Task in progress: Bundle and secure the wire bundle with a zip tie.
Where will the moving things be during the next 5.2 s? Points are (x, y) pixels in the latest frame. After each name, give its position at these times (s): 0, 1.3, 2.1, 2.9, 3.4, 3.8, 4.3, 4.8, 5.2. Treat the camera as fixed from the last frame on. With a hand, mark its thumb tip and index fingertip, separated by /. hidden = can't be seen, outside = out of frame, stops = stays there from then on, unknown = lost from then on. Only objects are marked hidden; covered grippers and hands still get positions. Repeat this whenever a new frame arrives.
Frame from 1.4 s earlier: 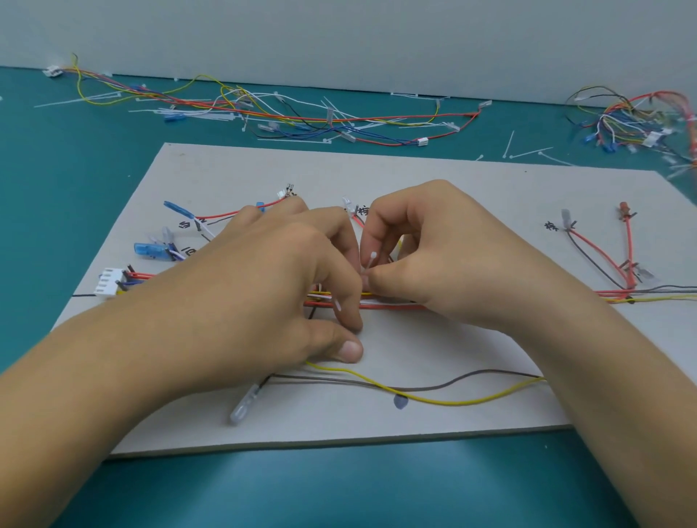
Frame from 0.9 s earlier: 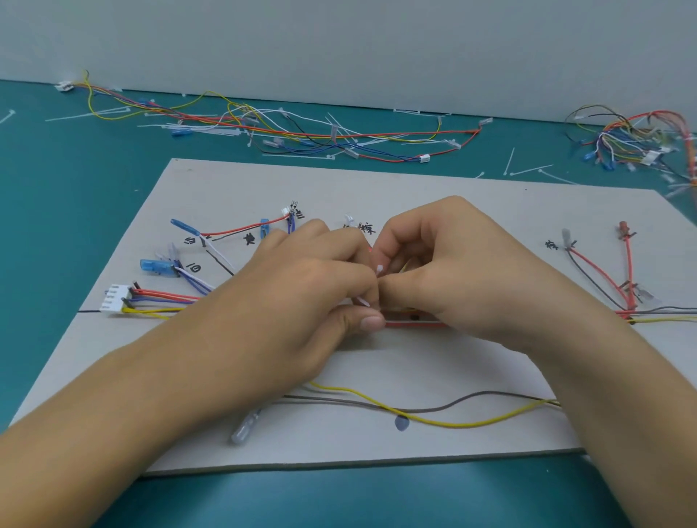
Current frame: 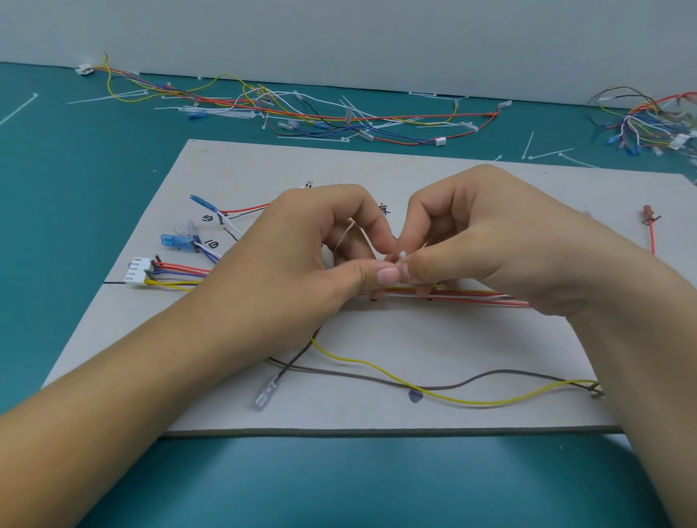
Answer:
white zip tie: (387, 277) (379, 282) (380, 281) (378, 283) (372, 276) (377, 276) (388, 266) (396, 253) (403, 252)
left hand: (402, 272)/(390, 257) (393, 263)/(369, 240) (383, 271)/(377, 255) (383, 268)/(369, 243) (383, 266)/(367, 239) (387, 264)/(365, 231) (387, 275)/(385, 241) (386, 286)/(400, 251) (388, 286)/(417, 244)
right hand: (397, 283)/(408, 271) (389, 285)/(394, 272) (390, 274)/(392, 271) (388, 276)/(389, 273) (395, 266)/(386, 243) (403, 263)/(395, 232) (407, 254)/(412, 216) (419, 222)/(438, 186) (435, 219)/(471, 175)

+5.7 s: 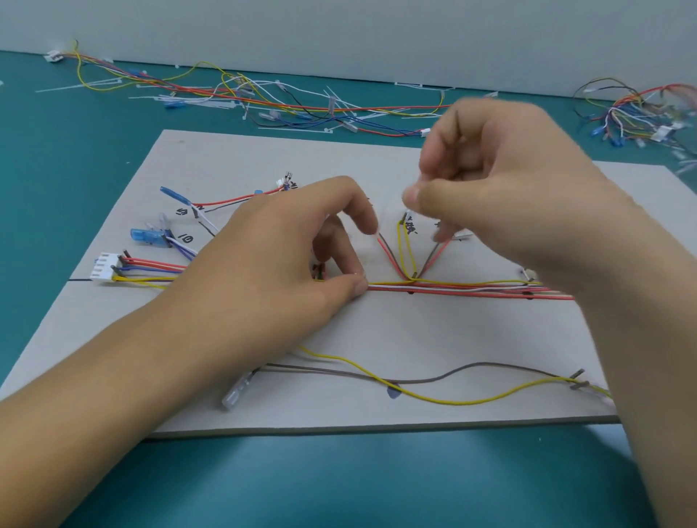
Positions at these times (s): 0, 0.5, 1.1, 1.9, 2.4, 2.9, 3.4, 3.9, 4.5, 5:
white zip tie: (294, 130) (294, 130) (294, 130) (295, 129) (314, 129) (351, 198) (362, 203) (357, 222) (356, 233) (363, 236)
cardboard wiring layout board: (411, 302) (409, 299) (344, 306) stops
multicolored wire bundle: (412, 286) (402, 284) (334, 289) (339, 286) (354, 291) stops
left hand: (364, 279)/(374, 236) (364, 272)/(355, 275) (297, 281)/(288, 274) (336, 296)/(316, 293) (382, 440)/(388, 291) (376, 435)/(388, 347) (371, 461)/(395, 364) (341, 221)/(334, 228) (355, 248)/(348, 259) (359, 240)/(351, 257)
right hand: (411, 200)/(430, 182) (414, 274)/(420, 278) (351, 280)/(358, 287) (335, 139)/(328, 129) (360, 119)/(355, 127) (393, 191)/(387, 206) (411, 195)/(403, 204) (401, 208)/(396, 219) (401, 203)/(388, 218) (398, 236)/(381, 212)

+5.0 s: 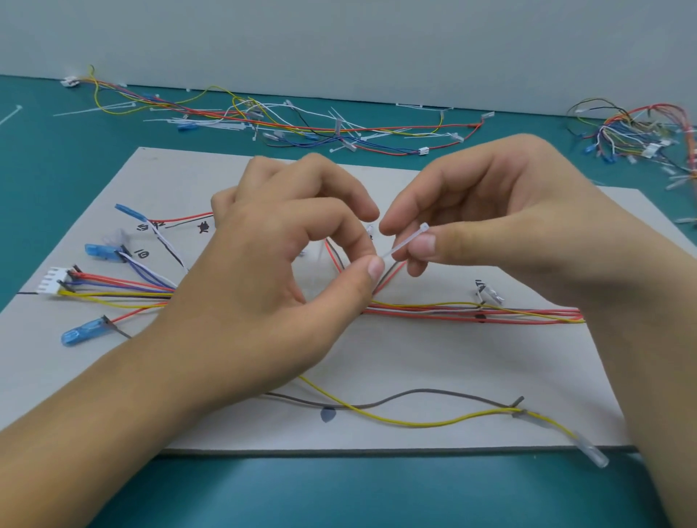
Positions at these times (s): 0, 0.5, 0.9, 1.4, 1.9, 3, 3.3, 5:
white zip tie: (383, 256) (389, 263) (387, 264) (384, 262) (358, 252) (356, 287) (358, 282) (372, 282)
left hand: (378, 259)/(372, 276) (390, 270)/(376, 291) (388, 272)/(377, 295) (389, 273)/(375, 290) (370, 244)/(358, 264) (361, 300)/(338, 295) (334, 241)/(326, 237) (375, 291)/(395, 274)
right hand: (414, 255)/(397, 233) (414, 229)/(395, 230) (409, 237)/(392, 234) (403, 243)/(391, 239) (385, 205)/(373, 211) (361, 244)/(350, 251) (361, 252)/(349, 256) (375, 282)/(371, 295)

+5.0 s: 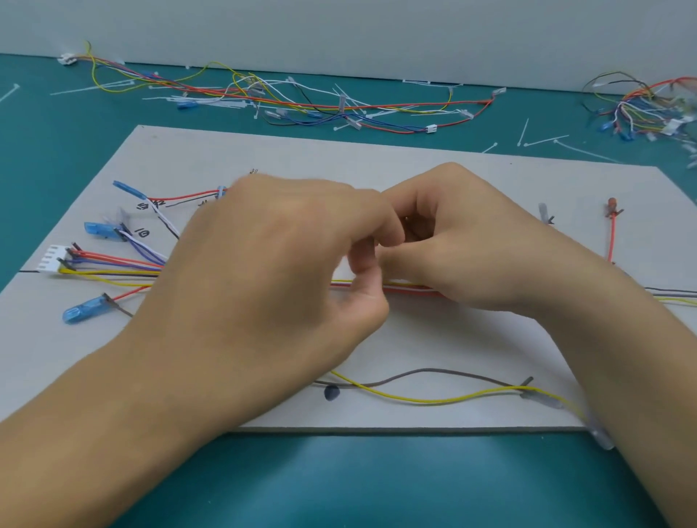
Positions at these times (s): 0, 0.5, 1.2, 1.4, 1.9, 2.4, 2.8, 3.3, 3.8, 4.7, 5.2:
white zip tie: (376, 257) (375, 253) (373, 260) (367, 255) (369, 261) (382, 263) (366, 275) (360, 272) (357, 262) (364, 256) (367, 254)
left hand: (379, 269)/(400, 252) (369, 264)/(385, 238) (359, 255)/(378, 255) (339, 250)/(379, 252) (346, 261)/(387, 242) (366, 290)/(380, 256) (368, 273)/(371, 235) (369, 249)/(362, 221) (339, 245)/(337, 245) (356, 253)/(356, 264) (361, 259)/(359, 274)
right hand: (379, 261)/(375, 274) (374, 256)/(378, 265) (377, 254)/(379, 263) (375, 257)/(377, 267) (375, 258)/(375, 266) (376, 257)/(370, 264) (379, 264)/(378, 267) (366, 279)/(370, 277) (364, 270)/(371, 272) (375, 254)/(377, 256) (378, 258)/(381, 256)

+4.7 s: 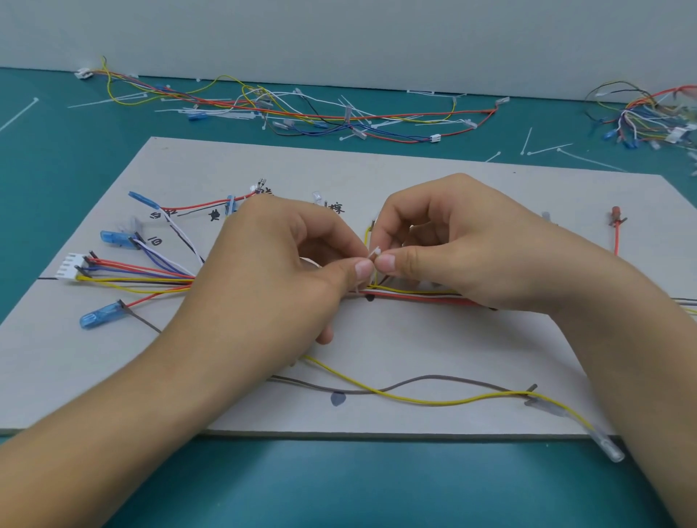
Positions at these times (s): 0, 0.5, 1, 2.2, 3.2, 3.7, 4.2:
white zip tie: (370, 265) (373, 263) (372, 263) (371, 268) (377, 261) (381, 251) (383, 253)
left hand: (362, 261)/(363, 272) (367, 267)/(365, 282) (365, 266)/(364, 283) (366, 274)/(367, 271) (373, 262)/(369, 236) (361, 278)/(371, 259) (367, 276)/(372, 256)
right hand: (381, 262)/(382, 264) (384, 266)/(386, 265) (381, 269)/(386, 267) (365, 278)/(376, 275) (386, 252)/(383, 259) (399, 224)/(392, 234) (395, 221)/(393, 232)

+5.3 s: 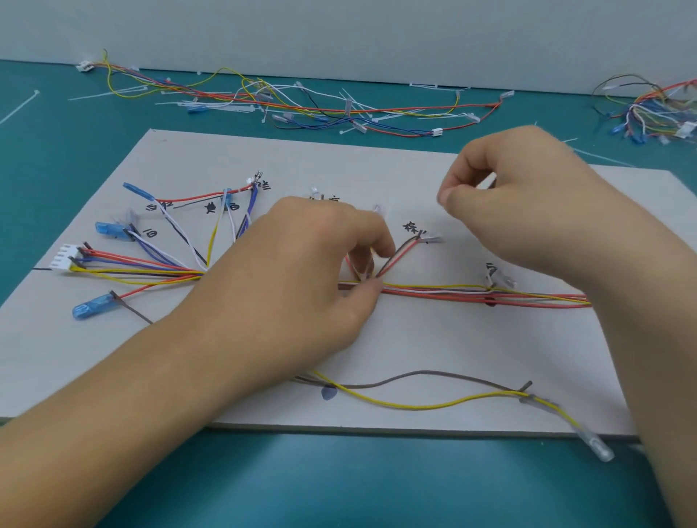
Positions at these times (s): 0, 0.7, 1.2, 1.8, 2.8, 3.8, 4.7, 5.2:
white zip tie: hidden hidden hidden hidden hidden (328, 104) (401, 204) (391, 209)
cardboard wiring layout board: (379, 309) (379, 309) (336, 298) (375, 334) (354, 336) (322, 336) stops
multicolored wire bundle: (384, 290) (385, 289) (344, 285) (348, 279) (340, 281) (332, 277) (313, 279) (320, 279)
left hand: (373, 278)/(393, 263) (376, 273)/(374, 278) (323, 270)/(329, 272) (399, 283)/(391, 276) (373, 275)/(373, 281) (393, 255)/(372, 276) (354, 287)/(355, 294) (358, 268)/(357, 281)
right hand: (450, 188)/(444, 206) (415, 232)/(420, 237) (397, 223)/(387, 211) (461, 214)/(464, 213) (449, 204)/(440, 194) (343, 93)/(339, 100) (433, 151)/(423, 156) (411, 168)/(400, 174)

